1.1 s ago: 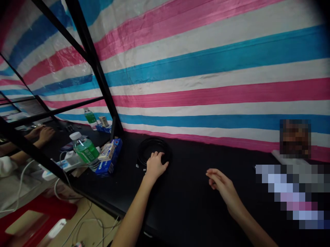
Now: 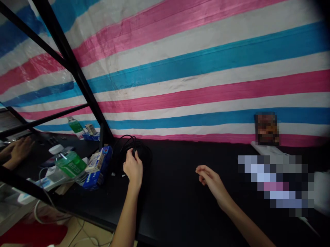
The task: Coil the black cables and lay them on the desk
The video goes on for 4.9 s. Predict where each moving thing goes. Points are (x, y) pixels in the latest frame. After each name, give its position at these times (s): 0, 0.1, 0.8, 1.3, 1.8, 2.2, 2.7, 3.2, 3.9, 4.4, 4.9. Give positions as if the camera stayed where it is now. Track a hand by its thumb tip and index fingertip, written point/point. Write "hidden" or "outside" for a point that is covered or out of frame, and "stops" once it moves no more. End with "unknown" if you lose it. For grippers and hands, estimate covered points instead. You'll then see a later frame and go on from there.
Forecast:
black cable: (135, 154) (135, 154) (135, 158) (135, 154) (137, 159) (135, 159) (135, 152) (168, 160) (176, 168) (179, 174) (170, 167)
black cable: (130, 150) (131, 151) (134, 158) (131, 150) (135, 160) (134, 160) (134, 147) (167, 156) (174, 169) (175, 172) (153, 160)
left hand: (136, 153)/(134, 150) (138, 153)/(136, 151) (143, 158)/(144, 158) (130, 152)/(129, 149) (133, 154)/(131, 152) (119, 163)/(110, 160) (125, 147)/(125, 141) (158, 149)/(159, 146) (161, 170)/(157, 157) (165, 162)/(163, 169) (146, 156)/(150, 163)
right hand: (197, 170)/(196, 171) (197, 170)/(196, 171) (197, 170)/(196, 172) (198, 170)/(196, 172) (198, 170)/(196, 171) (198, 170)/(196, 170) (199, 171)/(196, 171) (199, 167)/(192, 164) (194, 172)/(195, 163) (201, 169)/(199, 171) (213, 167)/(212, 158)

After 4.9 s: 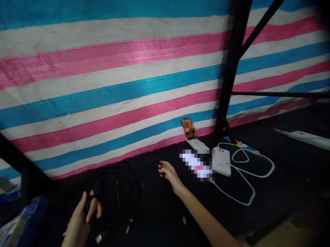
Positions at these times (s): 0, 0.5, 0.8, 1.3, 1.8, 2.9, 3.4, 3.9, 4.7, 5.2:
black cable: (124, 189) (149, 187) (132, 179) (131, 155) (141, 148) (149, 139) (139, 150) (131, 145) (136, 148) (132, 138)
black cable: (103, 191) (132, 191) (85, 165) (37, 161) (86, 156) (24, 183) (76, 185) hidden hidden hidden
left hand: (92, 190)/(99, 195) (130, 187)/(134, 194) (68, 169)/(80, 176) outside (89, 142)/(82, 150) (21, 176)/(12, 177) (63, 174)/(58, 183) unknown
right hand: (161, 171)/(160, 163) (147, 177)/(148, 167) (134, 165)/(137, 164) (135, 138)/(134, 136) (138, 133)/(136, 136) (145, 126)/(145, 128) (138, 133)/(135, 137) (136, 134)/(133, 136) (135, 133)/(134, 132) (151, 123)/(145, 125)

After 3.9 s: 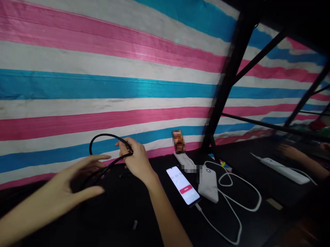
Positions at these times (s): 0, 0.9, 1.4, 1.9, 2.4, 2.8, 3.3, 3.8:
black cable: (109, 156) (114, 163) (114, 147) (114, 146) (82, 168) (103, 167) (90, 158) (76, 144)
right hand: (119, 144)/(114, 145) (117, 146)/(117, 142) (143, 133)/(134, 133) (189, 124)/(181, 121) (78, 181)/(86, 156) (87, 200)/(90, 157) (120, 152)/(120, 140) (121, 140)/(107, 157)

